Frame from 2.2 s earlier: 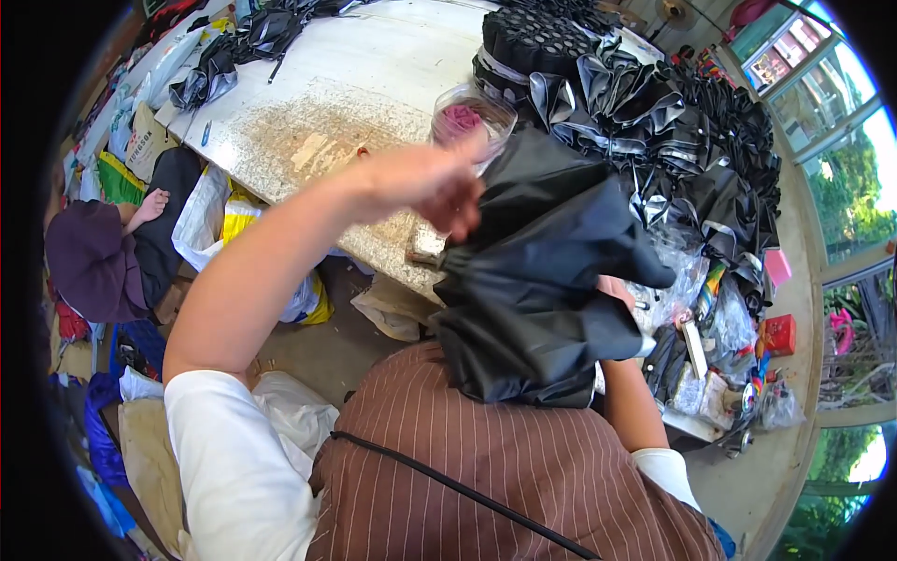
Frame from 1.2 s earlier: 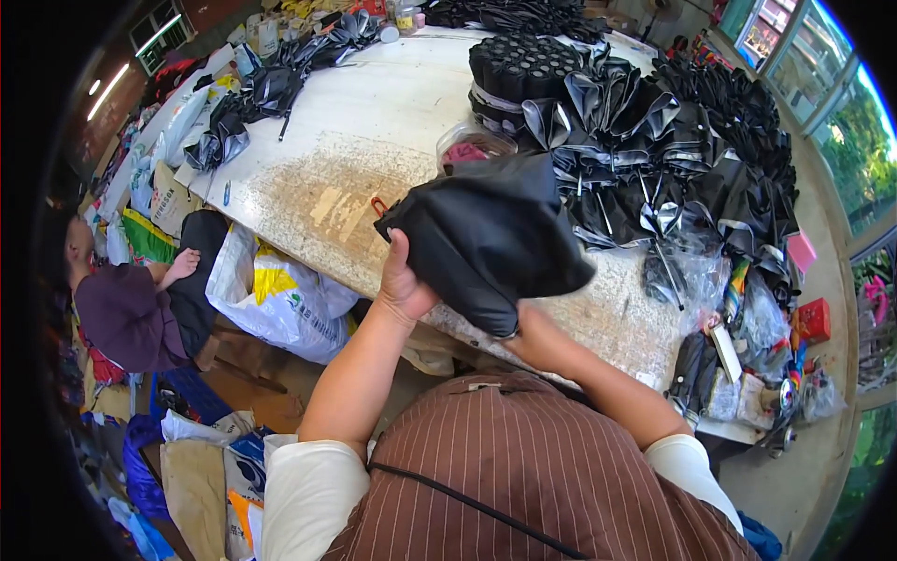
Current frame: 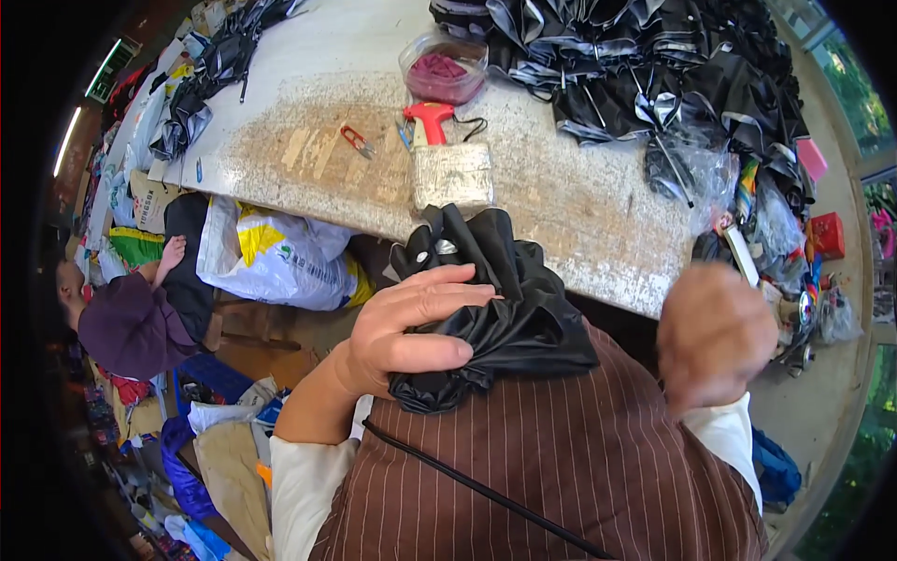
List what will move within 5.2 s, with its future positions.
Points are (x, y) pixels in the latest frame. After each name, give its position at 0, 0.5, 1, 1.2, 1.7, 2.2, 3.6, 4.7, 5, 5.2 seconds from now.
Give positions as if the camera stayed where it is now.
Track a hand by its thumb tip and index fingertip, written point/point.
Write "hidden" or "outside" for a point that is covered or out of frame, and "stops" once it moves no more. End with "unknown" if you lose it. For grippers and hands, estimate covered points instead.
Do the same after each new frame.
black folding umbrella with silver lining: (484, 311) (491, 342) (442, 159) (515, 179) (506, 188) (476, 210) (534, 235) (530, 168) (515, 194) (479, 184)
left hand: (460, 358)/(462, 338) (455, 400)/(451, 376) (425, 160)/(377, 59) (504, 131)/(473, 11) (486, 153)/(466, 78) (432, 146)/(411, 120) (502, 201)/(481, 156) (536, 94)/outside (492, 138)/(483, 69) (455, 141)/(438, 93)
right hand: (634, 418)/(630, 383) (538, 362)/(540, 323) (490, 198)/(448, 125) (483, 255)/(448, 175) (576, 228)/(563, 174) (598, 267)/(603, 266) (504, 140)/(533, 169) (559, 291)/(524, 218) (556, 276)/(544, 203) (555, 255)/(566, 194)

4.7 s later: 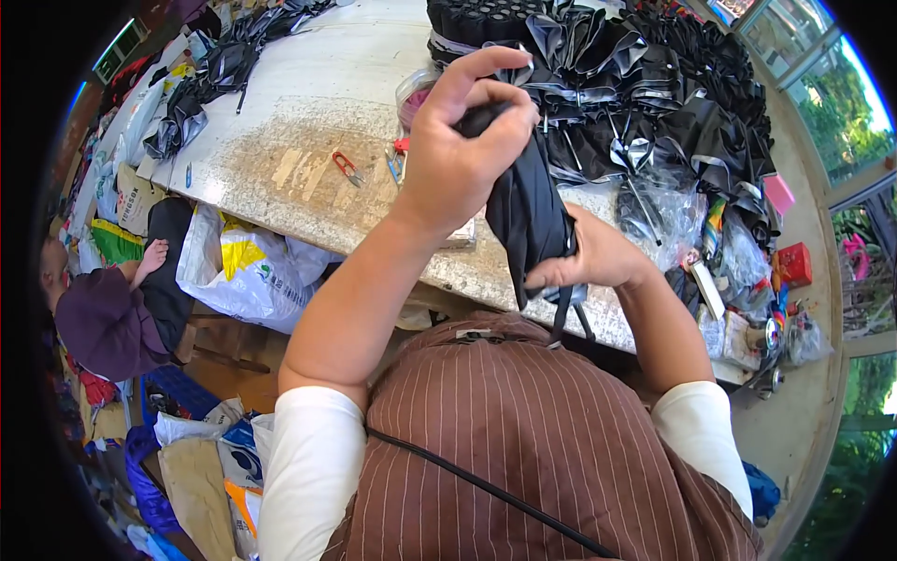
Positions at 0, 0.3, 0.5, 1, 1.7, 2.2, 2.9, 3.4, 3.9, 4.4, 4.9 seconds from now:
black folding umbrella with silver lining: (526, 203) (508, 226) (480, 214) (463, 216) (498, 202) (527, 256) (518, 202) (502, 181) (527, 216) (503, 235) (499, 235)
left hand: (538, 140)/(523, 50) (495, 175)/(494, 113) (463, 174)/(452, 130) (440, 163)/(420, 145) (535, 150)/(531, 74) (534, 217)/(554, 121) (476, 186)/(471, 156) (530, 161)/(518, 127) (511, 137)/(524, 151) (514, 182)/(508, 191) (515, 194)/(508, 203)
right hand: (543, 313)/(512, 249) (538, 302)/(529, 237) (538, 283)/(552, 228) (576, 258)/(576, 251) (519, 290)/(476, 243) (545, 331)/(502, 311) (516, 263)/(516, 236) (562, 223)/(545, 219) (562, 221)/(559, 195) (541, 263)/(528, 237) (520, 300)/(505, 273)

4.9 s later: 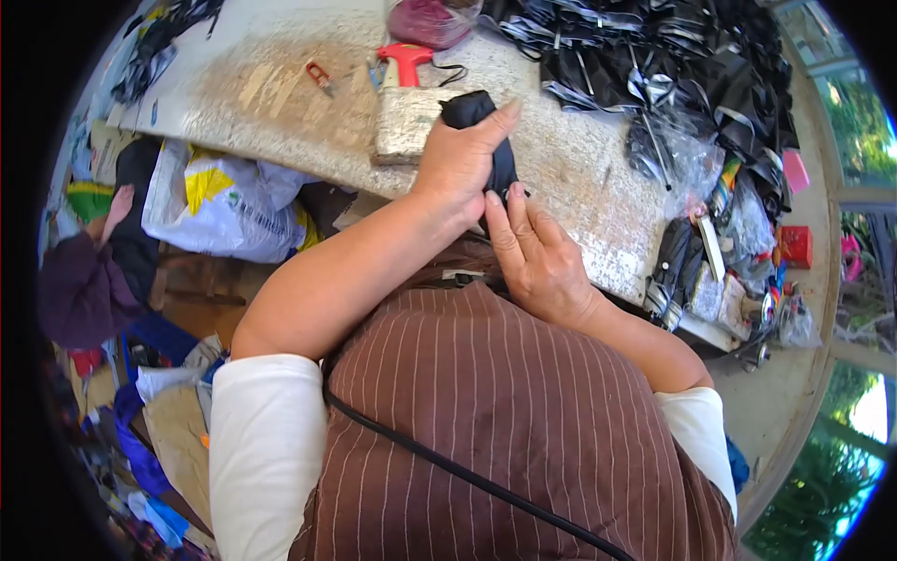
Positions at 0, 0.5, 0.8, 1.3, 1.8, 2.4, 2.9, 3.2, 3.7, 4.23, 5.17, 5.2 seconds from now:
black folding umbrella with silver lining: (488, 151) (557, 166) (584, 147) (526, 179) (500, 190) (481, 198) (531, 221) (547, 224) (547, 151) (609, 184) hidden hidden
left hand: (511, 104)/(500, 114) (582, 153)/(583, 130) (633, 131)/(623, 107) (528, 93)/(536, 107) (507, 122)/(501, 135) (492, 140)/(489, 157) (572, 186)/(551, 189) (595, 223)/(570, 197) (606, 177)/(592, 117) (603, 185)/(597, 153) (118, 455)/(123, 490) (115, 464)/(121, 507)
right hand: (509, 231)/(493, 198) (610, 258)/(619, 226) (550, 247)/(537, 231) (558, 169)/(548, 154) (531, 187)/(525, 175) (507, 241)/(500, 211) (553, 275)/(556, 240) (559, 273)/(572, 230) (568, 246)/(614, 160) (583, 219)/(636, 183) (572, 30)/(571, 32) (572, 21)/(568, 25)

